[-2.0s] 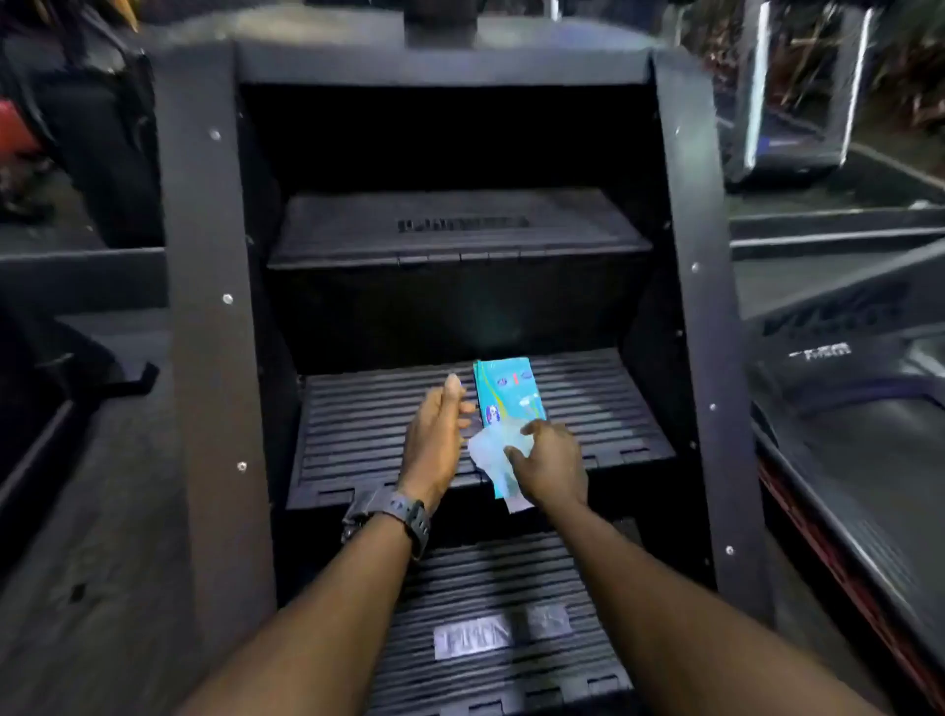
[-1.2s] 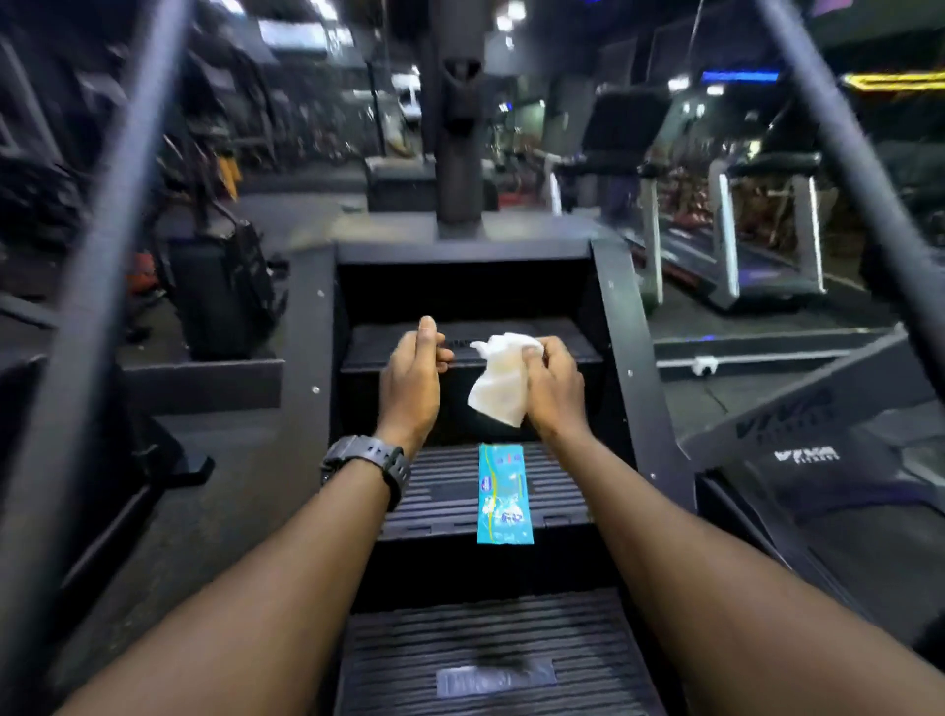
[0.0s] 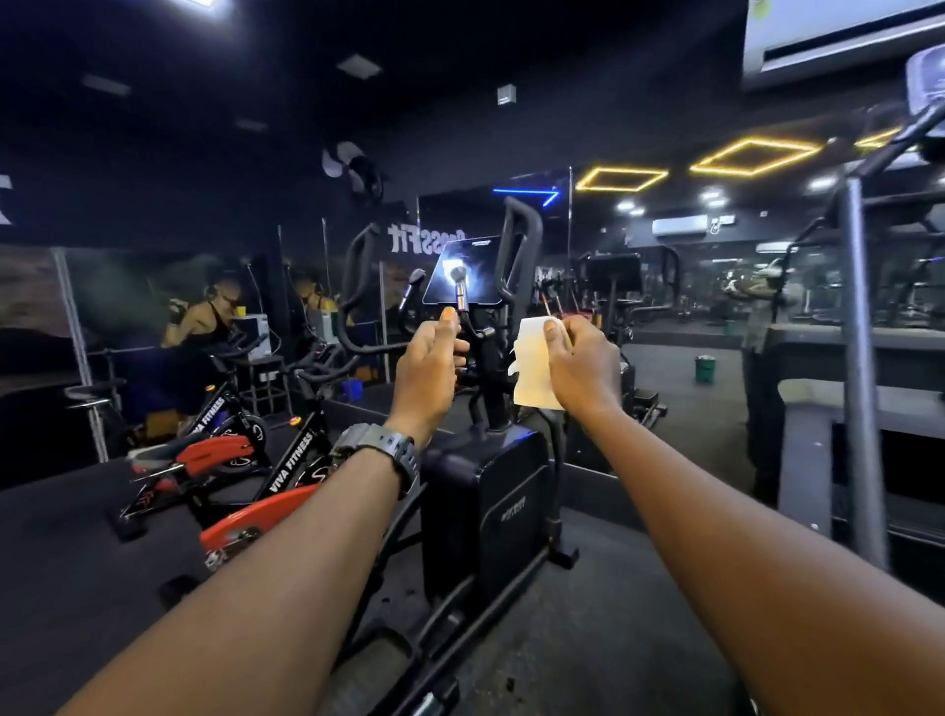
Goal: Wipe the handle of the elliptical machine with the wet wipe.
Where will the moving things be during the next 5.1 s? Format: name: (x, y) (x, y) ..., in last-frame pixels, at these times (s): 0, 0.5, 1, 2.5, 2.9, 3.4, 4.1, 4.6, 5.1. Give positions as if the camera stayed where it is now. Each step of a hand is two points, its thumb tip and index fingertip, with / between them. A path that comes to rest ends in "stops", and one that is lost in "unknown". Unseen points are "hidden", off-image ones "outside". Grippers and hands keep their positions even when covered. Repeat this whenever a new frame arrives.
white wet wipe: (536, 363) (542, 332) (528, 315) (531, 272) (528, 307) (526, 291) (522, 267) (521, 259) (519, 251)
left hand: (448, 311)/(468, 335) (484, 304)/(495, 320) (496, 287)/(506, 299) (519, 267)/(527, 269) (520, 266)/(526, 267) (511, 267)/(526, 270) (512, 263)/(522, 266) (508, 264)/(516, 264) (520, 282)/(522, 267)
right hand: (556, 320)/(553, 343) (556, 304)/(555, 320) (538, 296)/(539, 300) (525, 278)/(538, 263) (520, 311)/(529, 295) (519, 307)/(528, 289) (526, 291)/(518, 282) (521, 286)/(513, 284) (538, 257)/(523, 252)

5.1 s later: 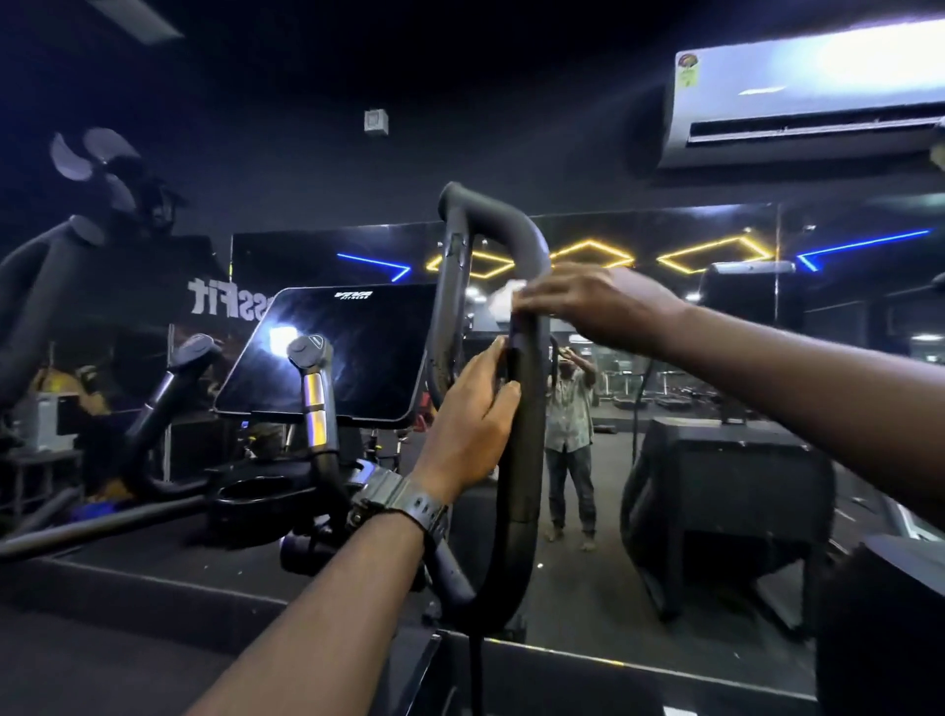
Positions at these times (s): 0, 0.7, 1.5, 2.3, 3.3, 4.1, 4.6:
white wet wipe: (506, 301) (518, 343) (510, 307) (521, 218) (476, 203) (435, 200) (442, 228)
left hand: (525, 388)/(520, 344) (531, 422)/(496, 330) (542, 446)/(502, 347) (524, 281)/(536, 260) (535, 272)/(494, 237) (460, 270)/(445, 265) (470, 283)/(449, 283)
right hand: (561, 320)/(520, 304) (527, 347)/(520, 333) (538, 310)/(511, 298) (542, 218)/(521, 210) (488, 197)/(471, 195) (440, 212)/(432, 207) (460, 227)/(443, 225)

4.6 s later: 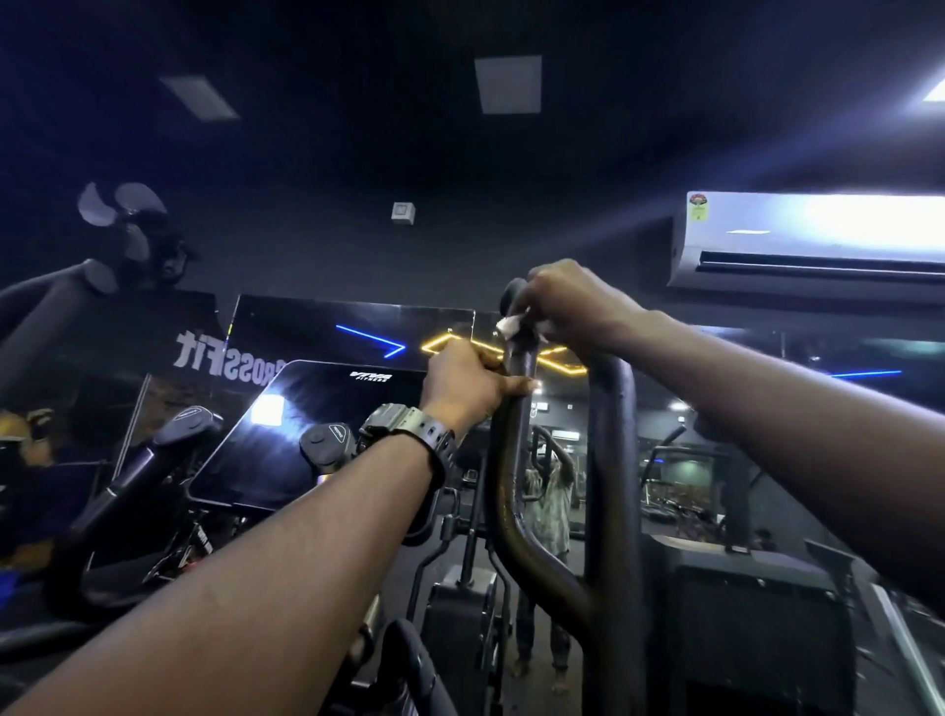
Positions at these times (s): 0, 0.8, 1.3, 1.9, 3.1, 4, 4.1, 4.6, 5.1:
white wet wipe: (511, 325) (516, 322) (520, 330) (507, 434) (498, 439) (556, 555) (565, 584) (588, 605) (626, 612)
left hand: (539, 389)/(512, 385) (536, 419)/(509, 397) (529, 432)/(518, 395) (500, 428)/(507, 388) (493, 489)/(517, 477) (594, 653)/(595, 624) (604, 653)/(587, 620) (579, 644)/(566, 553) (589, 630)/(595, 585)
right hand: (532, 326)/(511, 322) (539, 335)/(521, 331) (534, 337)/(522, 339) (524, 440)/(518, 461) (501, 466)/(501, 466) (596, 572)/(587, 573) (606, 610)/(594, 609) (620, 626)/(589, 605) (661, 646)/(618, 616)

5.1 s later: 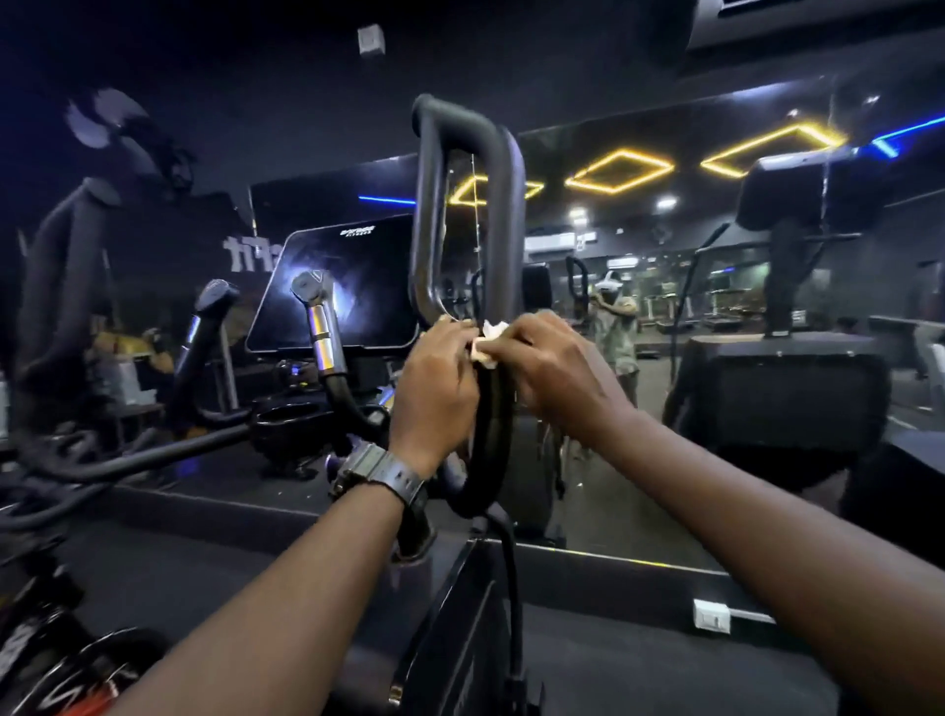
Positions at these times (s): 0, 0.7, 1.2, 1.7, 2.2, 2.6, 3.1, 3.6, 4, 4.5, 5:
white wet wipe: (487, 343) (526, 344) (511, 273) (524, 201) (535, 195) (546, 239) (553, 244) (481, 116) (464, 111) (480, 231) (466, 170)
left hand: (467, 358)/(481, 335) (507, 313)/(481, 282) (522, 289)/(484, 251) (521, 234)/(506, 224) (547, 196)/(523, 222) (584, 194)/(523, 238) (582, 200)/(516, 230) (511, 194)/(518, 134) (518, 175)/(512, 130) (515, 195)/(520, 148) (514, 210)/(521, 159)
right hand: (504, 356)/(489, 348) (525, 337)/(522, 321) (511, 280)/(500, 274) (520, 223)/(515, 208) (535, 206)/(534, 194) (550, 246)/(537, 242) (554, 222)/(545, 211) (489, 114)/(477, 109) (460, 124)/(457, 117) (486, 225)/(469, 217) (461, 187)/(462, 176)

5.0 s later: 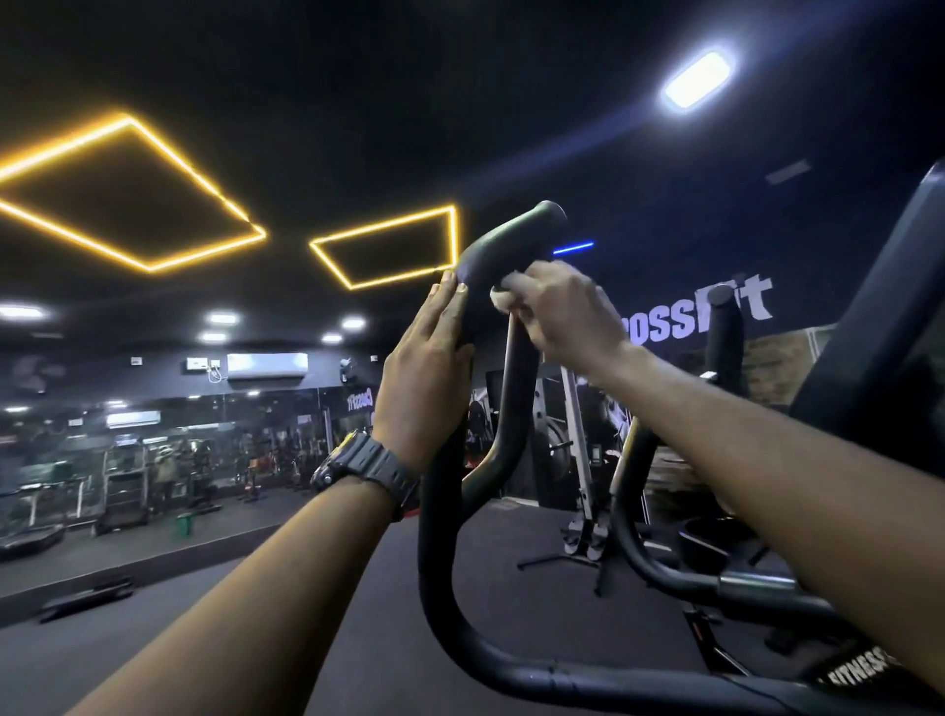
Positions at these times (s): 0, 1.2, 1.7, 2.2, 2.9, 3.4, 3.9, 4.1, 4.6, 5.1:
white wet wipe: (502, 298) (472, 500) (457, 553) (455, 599) (471, 628) (568, 666) (664, 680) (768, 683) outside (892, 687)
left hand: (459, 351)/(458, 283) (446, 515)/(428, 442) (446, 540)/(444, 505) (446, 591)/(446, 569) (441, 619)/(423, 559) (507, 706)/(516, 643) outside/(588, 645) outside/(616, 648) outside/(720, 663) outside/(873, 672)
right hand: (518, 311)/(504, 305) (472, 502)/(470, 497) (469, 578)/(465, 579) (467, 600)/(459, 600) (476, 651)/(476, 641) (606, 702)/(580, 643) outside/(655, 670) outside/(782, 670) outside outside

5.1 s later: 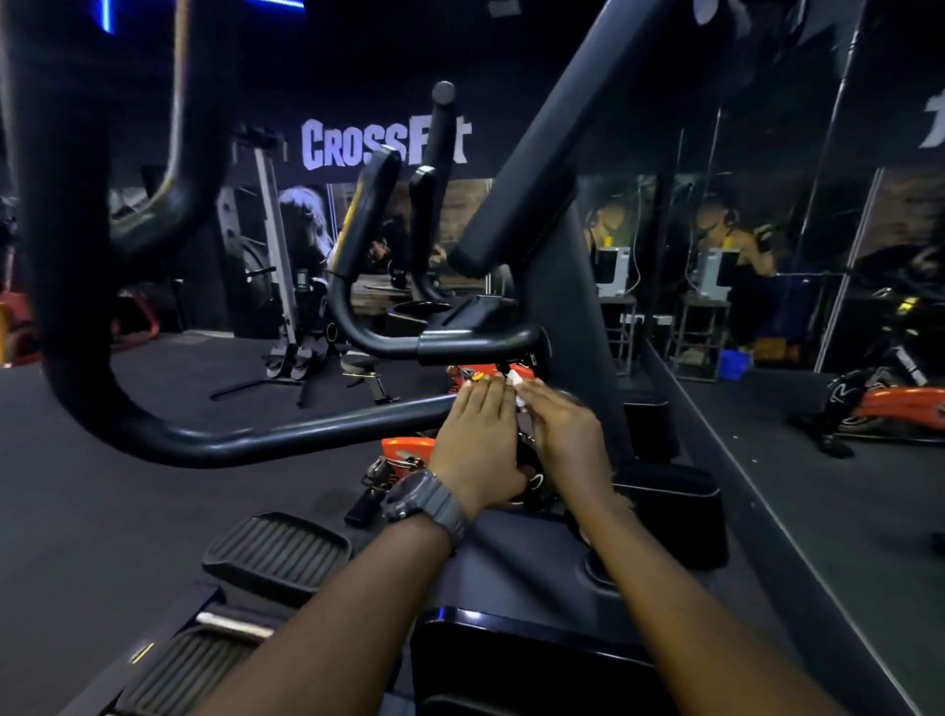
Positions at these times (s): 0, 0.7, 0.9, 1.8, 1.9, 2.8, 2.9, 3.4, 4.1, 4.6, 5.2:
white wet wipe: (515, 384) (585, 404) (521, 389) (483, 427) (452, 432) (485, 407) (406, 395) (469, 388) (340, 412) (254, 433) (119, 416)
left hand: (526, 463)/(510, 375) (544, 467)/(531, 380) (515, 412)/(518, 392) (408, 423)/(414, 418) (397, 421)/(402, 417) (395, 421)/(399, 409) (392, 420)/(393, 415) (349, 436)/(345, 423) (236, 457)/(226, 448) (172, 451)/(177, 449) (47, 398)/(57, 366)
right hand: (554, 415)/(539, 390) (601, 408)/(590, 388) (546, 402)/(527, 382) (468, 425)/(474, 422) (442, 432)/(447, 428) (466, 401)/(468, 393) (421, 407)/(419, 397) (456, 396)/(448, 385) (349, 427)/(335, 405) (300, 456)/(276, 433) (121, 433)/(112, 394)

